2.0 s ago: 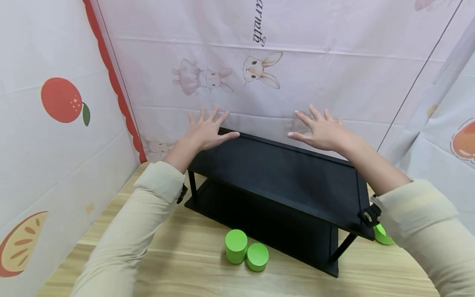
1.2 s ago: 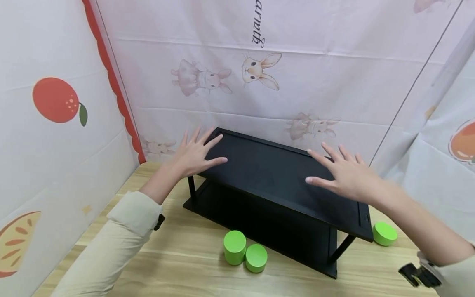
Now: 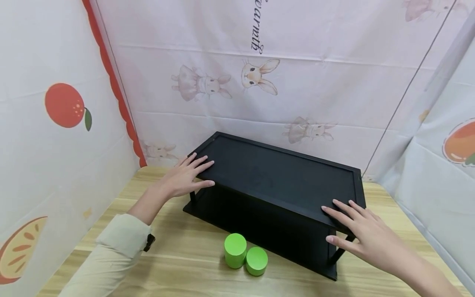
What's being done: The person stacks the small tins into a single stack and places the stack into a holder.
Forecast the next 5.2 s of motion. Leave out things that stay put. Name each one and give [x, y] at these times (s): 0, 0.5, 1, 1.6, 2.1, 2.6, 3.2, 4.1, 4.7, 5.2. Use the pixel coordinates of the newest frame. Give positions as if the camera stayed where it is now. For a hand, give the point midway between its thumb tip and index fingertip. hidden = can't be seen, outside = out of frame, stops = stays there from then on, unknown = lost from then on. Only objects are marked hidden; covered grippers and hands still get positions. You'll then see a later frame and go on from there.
black two-tier rack: [273, 197] [273, 197] [274, 197] [272, 197] [271, 195] [268, 193] [267, 193] stops
right hand: [321, 223] [322, 219] [322, 219] [322, 218] [321, 215] [322, 212] [323, 206] [322, 205] [323, 203] [323, 201]

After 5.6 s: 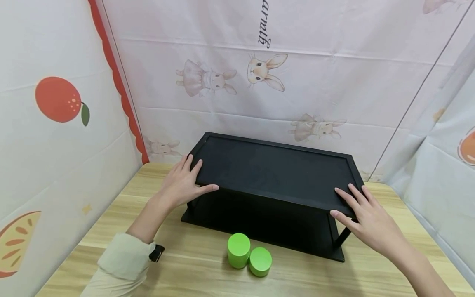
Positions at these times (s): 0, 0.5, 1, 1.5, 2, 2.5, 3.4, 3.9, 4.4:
black two-tier rack: [269, 191] [269, 189] [269, 188] [268, 187] [267, 186] [266, 185] [265, 183] stops

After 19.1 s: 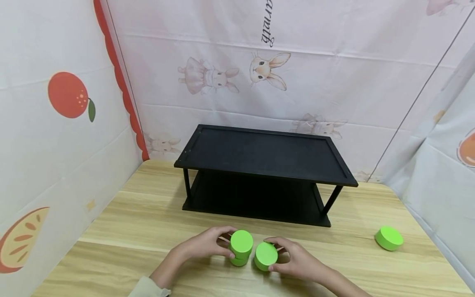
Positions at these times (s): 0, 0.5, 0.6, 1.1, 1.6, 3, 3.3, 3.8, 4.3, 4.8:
small round green tin: [266, 257] [267, 256] [267, 256] [268, 250] hidden [268, 241] [267, 239] [266, 238] [263, 237] [258, 235]

